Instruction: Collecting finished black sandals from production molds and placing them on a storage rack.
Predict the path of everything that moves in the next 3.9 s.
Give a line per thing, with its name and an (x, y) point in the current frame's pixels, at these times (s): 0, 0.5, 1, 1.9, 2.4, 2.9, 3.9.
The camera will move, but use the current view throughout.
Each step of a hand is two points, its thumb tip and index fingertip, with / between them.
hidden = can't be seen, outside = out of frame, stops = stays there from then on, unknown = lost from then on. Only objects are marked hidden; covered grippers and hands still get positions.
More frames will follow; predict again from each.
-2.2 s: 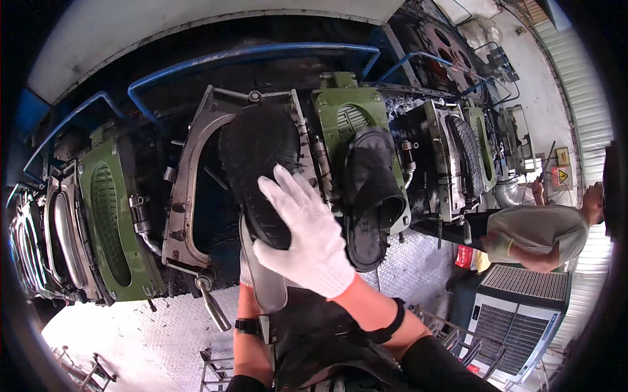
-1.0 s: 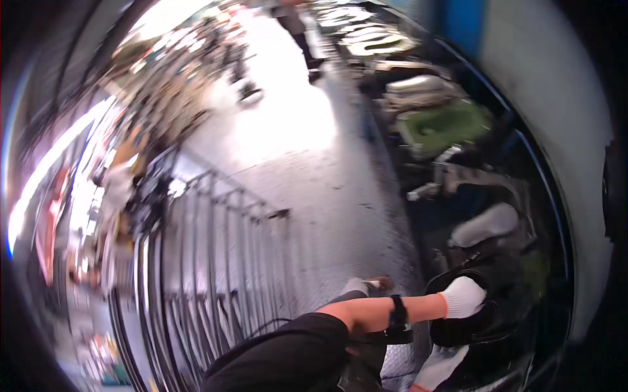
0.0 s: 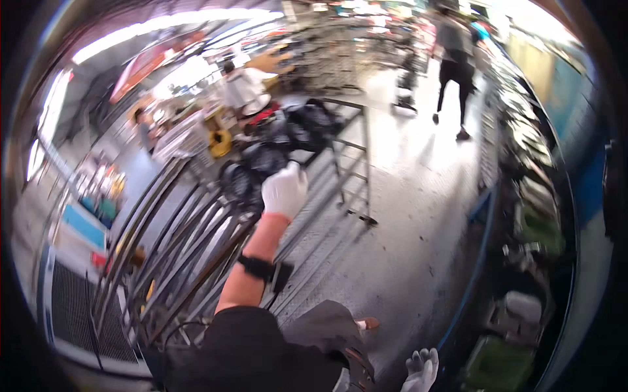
left hand: (302, 175)/(295, 176) outside (442, 358)/(448, 359) outside outside outside outside
right hand: (429, 362)/(433, 350) outside outside outside unknown

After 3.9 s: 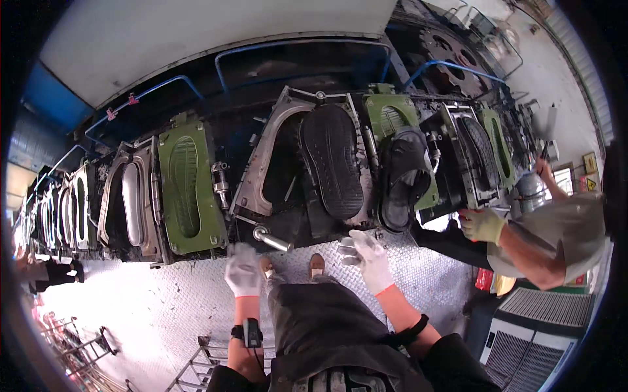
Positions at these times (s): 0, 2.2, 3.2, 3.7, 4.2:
black sandal: (403, 178) (397, 186) outside hidden hidden
black sandal: (332, 162) (419, 180) outside hidden hidden
left hand: (238, 255)/(240, 246) (421, 194)/(407, 196) outside outside (458, 246)/(455, 242)
right hand: (358, 242)/(352, 233) (414, 234)/(412, 223) (395, 310)/(375, 310) (431, 303)/(414, 302) (501, 204)/(499, 193)

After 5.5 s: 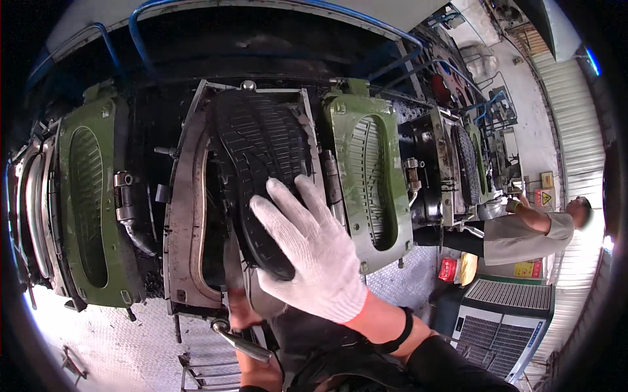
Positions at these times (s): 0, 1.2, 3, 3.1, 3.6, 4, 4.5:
black sandal: (261, 176) (501, 179) (486, 185) (486, 185) (486, 185) (486, 185) (467, 181)
black sandal: (466, 165) (466, 165) (458, 161) (485, 158) (508, 150) (502, 183) (494, 182)
silver shoe last: (261, 289) (286, 206) (286, 206) (286, 206) (286, 206) (286, 206) hidden
silver shoe last: hidden hidden hidden hidden (419, 206) (421, 183) (478, 181)
left hand: (253, 255)/(260, 240) (347, 301)/(352, 295) (415, 197)/(411, 193) (412, 200)/(410, 195) (402, 238)/(406, 231) (412, 210)/(407, 205) (480, 193)/(473, 190)
right hand: (272, 267)/(261, 201) (508, 206)/(499, 196) (456, 201)/(465, 177) (455, 198)/(464, 173) (502, 166)/(505, 149) (502, 208)/(495, 195) (473, 226)/(469, 219)

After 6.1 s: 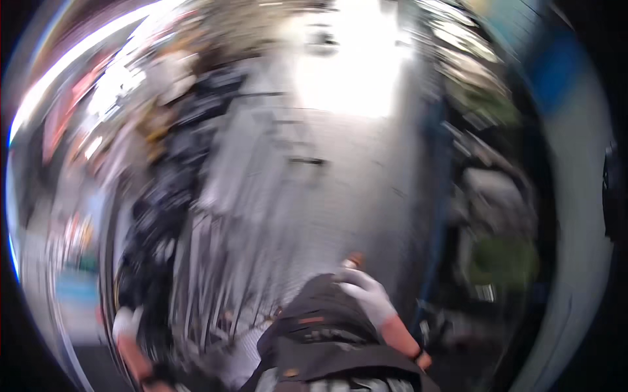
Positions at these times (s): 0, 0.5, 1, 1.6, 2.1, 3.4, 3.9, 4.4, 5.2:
black sandal: (474, 361) (474, 361) (474, 361) (473, 358) (486, 361) outside outside stops
hinged metal mold frame: (486, 329) (486, 329) (493, 315) (493, 311) (493, 311) (493, 311) (493, 311) hidden hidden
left hand: (134, 308)/(131, 313) (383, 285)/(386, 279) (438, 266)/(439, 272) (452, 336)/(456, 332) unknown
right hand: (342, 286)/(337, 272) (414, 343)/(423, 330) (435, 379)/(444, 380) (436, 347)/(462, 357) (452, 342)/(475, 350) outside outside outside outside

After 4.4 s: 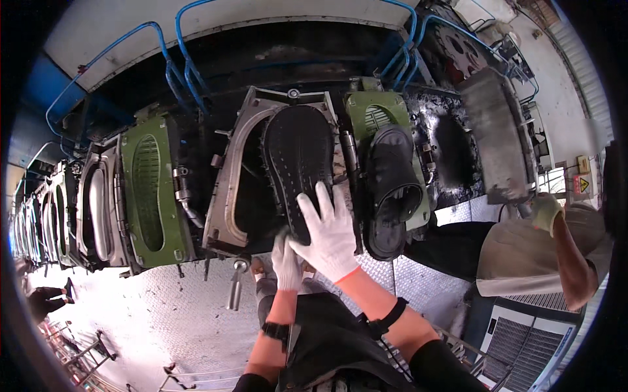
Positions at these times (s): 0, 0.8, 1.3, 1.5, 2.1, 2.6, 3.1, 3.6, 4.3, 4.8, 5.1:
black sandal: (391, 190) (391, 190) (391, 190) (391, 190) (434, 209) (541, 346) (512, 382) hidden hidden hidden hidden
black sandal: (299, 169) (306, 135) (439, 180) (423, 195) (466, 226) (521, 370) outside hidden hidden hidden hidden
black sandal: hidden (475, 140) (475, 140) (475, 140) (475, 140) (475, 140) (475, 140) (475, 140) (457, 125) (433, 131) (466, 115)
silver shoe last: hidden (287, 240) (284, 187) (297, 183) hidden hidden (257, 151) stops
left hand: (287, 237)/(288, 228) (266, 264)/(281, 261) (268, 233)/(273, 222) (276, 233)/(270, 219) (420, 212)/(398, 211) (529, 344)/(532, 339) (516, 378)/(517, 377) (408, 234)/(403, 232) (403, 168)/(392, 167) (407, 158)/(408, 156) (395, 184)/(399, 182)
right hand: (299, 239)/(304, 197) (307, 189)/(317, 142) (450, 231)/(440, 208) (415, 246)/(416, 225) (422, 278)/(414, 246) (446, 317)/(447, 307) (445, 328)/(444, 321) (475, 252)/(468, 246) (454, 168)/(466, 141) (451, 171)/(461, 141) (458, 156)/(464, 127)

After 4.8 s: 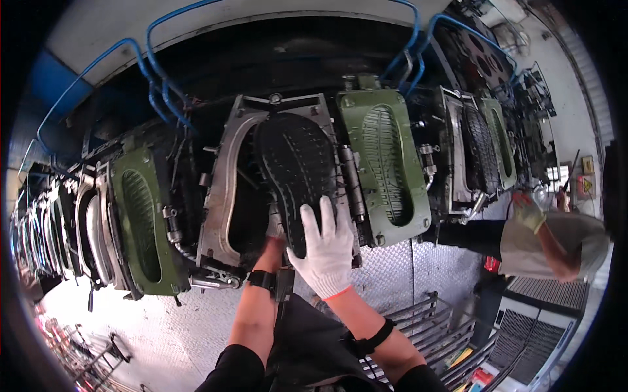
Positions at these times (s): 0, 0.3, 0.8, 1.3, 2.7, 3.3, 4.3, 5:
black sandal: (296, 178) (293, 169) (432, 131) (515, 167) (527, 165) (527, 165) (550, 208) (565, 310)
black sandal: (481, 149) (481, 149) (481, 149) (481, 149) (474, 145) (545, 145) (548, 236) (560, 316)
silver shoe last: hidden hidden (286, 206) (295, 189) (295, 189) (295, 189) hidden hidden
left hand: (280, 209)/(291, 202) (263, 242)/(275, 236) (261, 241)/(268, 236) (275, 277)/(287, 272) (423, 192)/(422, 188) (430, 214)/(424, 209) (536, 222)/(533, 219) (555, 316)/(556, 313)
right hand: (295, 249)/(308, 206) (279, 241)/(285, 194) (476, 180)/(449, 154) (526, 201)/(516, 186) (470, 192)/(479, 164) (542, 177)/(534, 162) (488, 253)/(487, 243) (505, 298)/(502, 294)

